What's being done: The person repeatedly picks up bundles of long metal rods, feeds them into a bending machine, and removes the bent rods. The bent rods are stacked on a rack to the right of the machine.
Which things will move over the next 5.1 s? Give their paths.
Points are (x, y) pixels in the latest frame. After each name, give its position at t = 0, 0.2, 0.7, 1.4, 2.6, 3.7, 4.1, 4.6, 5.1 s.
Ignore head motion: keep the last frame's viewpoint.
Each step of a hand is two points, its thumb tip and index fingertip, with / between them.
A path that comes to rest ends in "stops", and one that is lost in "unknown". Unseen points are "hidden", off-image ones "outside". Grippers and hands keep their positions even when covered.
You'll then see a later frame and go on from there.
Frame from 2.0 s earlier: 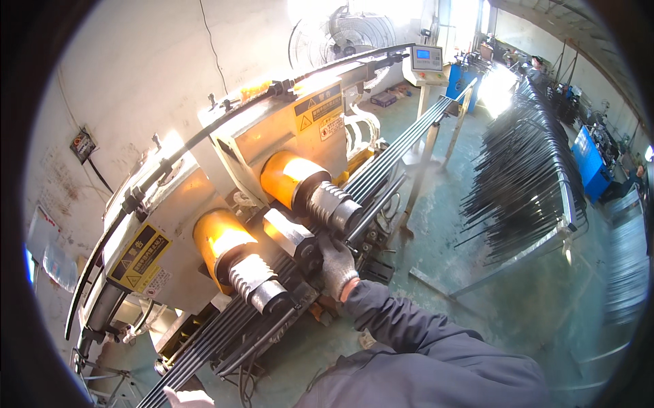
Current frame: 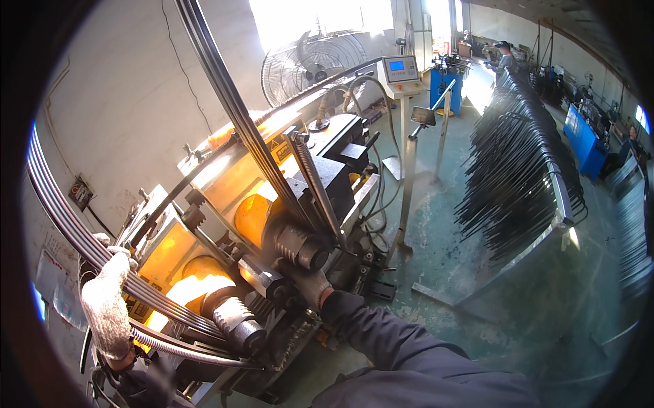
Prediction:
bundle of dark metal rods: (281, 298) (280, 297) (282, 297) (281, 299) (328, 301) (542, 166) hidden hidden hidden
left hand: (118, 261)/(126, 261) (118, 259)/(125, 258) (110, 252)/(104, 241) (102, 273)/(94, 251) (98, 324)/(92, 310) (488, 310)/(484, 303) (478, 353)/(470, 350) unknown
right hand: (280, 269)/(279, 266) (281, 265)/(279, 265) (280, 264)/(279, 261) (284, 274)/(283, 271) (308, 299)/(305, 293) (555, 168)/(551, 154) (550, 173)/(550, 162) (446, 366)/(436, 358) outside

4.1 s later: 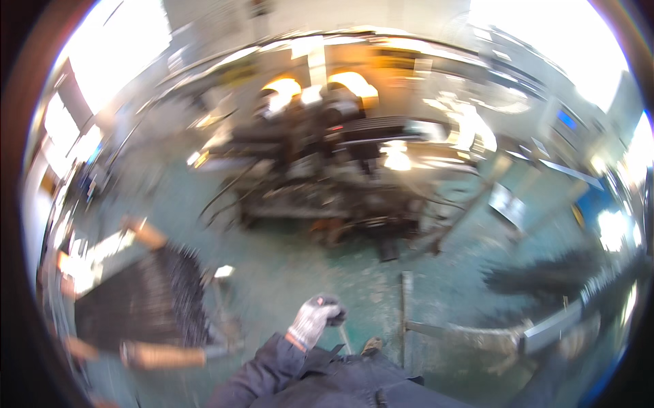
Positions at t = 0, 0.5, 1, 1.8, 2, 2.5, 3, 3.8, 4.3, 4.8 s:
bundle of dark metal rods: hidden hidden hidden (123, 304) (119, 299) (145, 303) (196, 260) (264, 155) (302, 137) (312, 144)
left hand: (333, 309)/(336, 304) (136, 326)/(131, 321) (126, 337)/(124, 337) (129, 344)/(126, 343) (126, 340)/(124, 339) (149, 307)/(155, 303) (134, 252)/(136, 250) (152, 153)/(157, 153) (197, 144)/(205, 145) (190, 142)/(198, 141)
right hand: (570, 317)/(580, 307) (325, 311)/(331, 300) (167, 313)/(159, 283) (169, 304)/(172, 296) (155, 297)/(161, 294) (260, 278)/(272, 268) (325, 246)/(323, 244) (345, 155)/(344, 156) (330, 132)/(328, 133) (335, 144)/(328, 146)

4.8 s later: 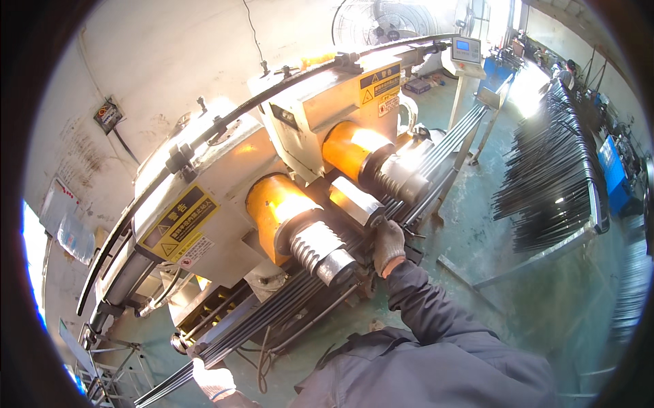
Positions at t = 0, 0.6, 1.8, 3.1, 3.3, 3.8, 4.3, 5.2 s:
bundle of dark metal rods: (363, 238) (370, 240) (340, 248) (404, 244) (393, 242) (370, 234) (370, 226) (366, 238)
left hand: (192, 355)/(198, 344) (201, 355)/(205, 343) (152, 398)/(150, 392) (271, 364)/(266, 361) (268, 364)/(267, 359) (258, 345)/(264, 335) (202, 371)/(203, 370) (127, 212)/(114, 196)
right hand: (380, 217)/(372, 225) (405, 254)/(398, 259) (421, 313)/(424, 312) (407, 284)/(412, 285) (404, 279)/(408, 285) (411, 292)/(413, 292) (385, 227)/(383, 220) (354, 208)/(354, 197)

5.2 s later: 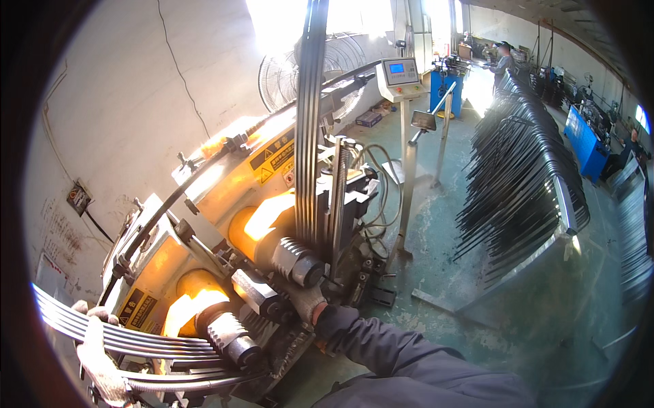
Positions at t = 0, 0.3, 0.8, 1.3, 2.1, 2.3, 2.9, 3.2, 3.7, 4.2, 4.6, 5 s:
bundle of dark metal rods: (278, 318) (277, 317) (276, 318) (278, 316) (275, 314) (275, 316) (278, 320) (279, 320) (323, 324) (576, 257) (558, 183) (546, 174)
left hand: (91, 316)/(82, 303) (111, 278)/(101, 262) (108, 278)/(100, 261) (110, 277)/(104, 265) (98, 285)/(93, 268) (105, 299)/(100, 280) (106, 301)/(97, 283) (106, 301)/(97, 283) (98, 338)/(92, 325) (334, 404)/(338, 393) (440, 357)/(439, 350) (470, 337)/(464, 333)
right hand: (275, 285)/(277, 273) (276, 285)/(278, 276) (275, 280)/(277, 274) (274, 283)/(276, 272) (280, 288)/(281, 276) (281, 290)/(282, 281) (288, 299)/(277, 289) (282, 297)/(281, 289) (314, 312)/(307, 309) (569, 255)/(571, 249) (565, 189)/(566, 173) (558, 171)/(554, 160)

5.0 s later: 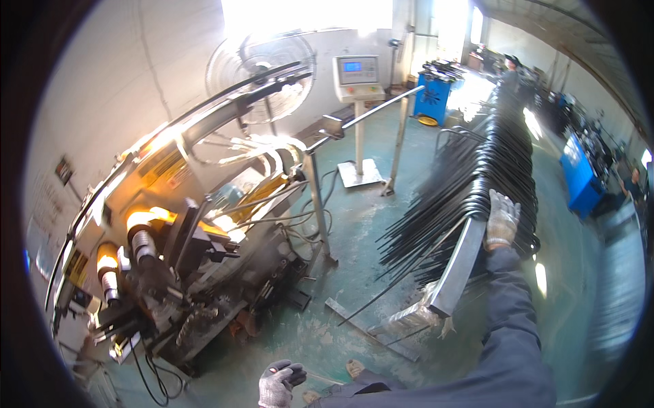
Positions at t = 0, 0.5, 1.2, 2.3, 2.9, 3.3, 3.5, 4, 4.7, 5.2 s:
bundle of dark metal rods: hidden hidden hidden hidden outside (142, 359) (137, 330) (143, 293) (158, 288) (163, 288)
left hand: (286, 369)/(288, 362) outside unknown
right hand: (495, 208)/(494, 191) (366, 349)/(370, 340) outside outside (240, 338)/(238, 336) (210, 292)/(209, 281) (198, 283)/(199, 277) (157, 276)/(157, 273) (164, 276)/(164, 278) (166, 270)/(165, 279)

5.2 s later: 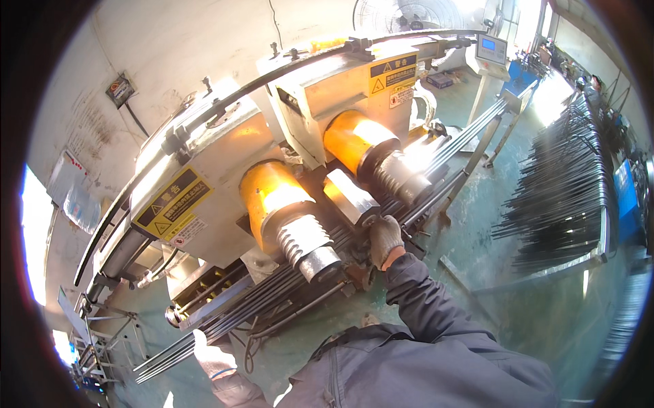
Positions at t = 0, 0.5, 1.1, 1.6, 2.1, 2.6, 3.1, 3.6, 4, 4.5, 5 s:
bundle of dark metal rods: (363, 235) (364, 237) (340, 240) (318, 255) (384, 219) (408, 227) (387, 230) (366, 222) (362, 223) (369, 229) (373, 229)
left hand: (195, 329)/(201, 315) (220, 317)/(226, 306) (154, 357)/(156, 350) (143, 371)/(140, 366) (142, 380)/(144, 370) (220, 367)/(224, 359) (251, 353)/(249, 345) (224, 346)/(232, 348) (177, 345)/(192, 329) (86, 267)/(97, 256) (149, 138)/(137, 117)
right hand: (370, 210)/(361, 222) (393, 227)/(384, 227) (412, 291)/(412, 299) (410, 310)/(411, 315) (370, 316)/(373, 322) (395, 289)/(400, 289) (396, 289)/(399, 294) (390, 284)/(391, 284) (386, 226)/(381, 216) (373, 197)/(369, 190) (366, 194)/(365, 185)

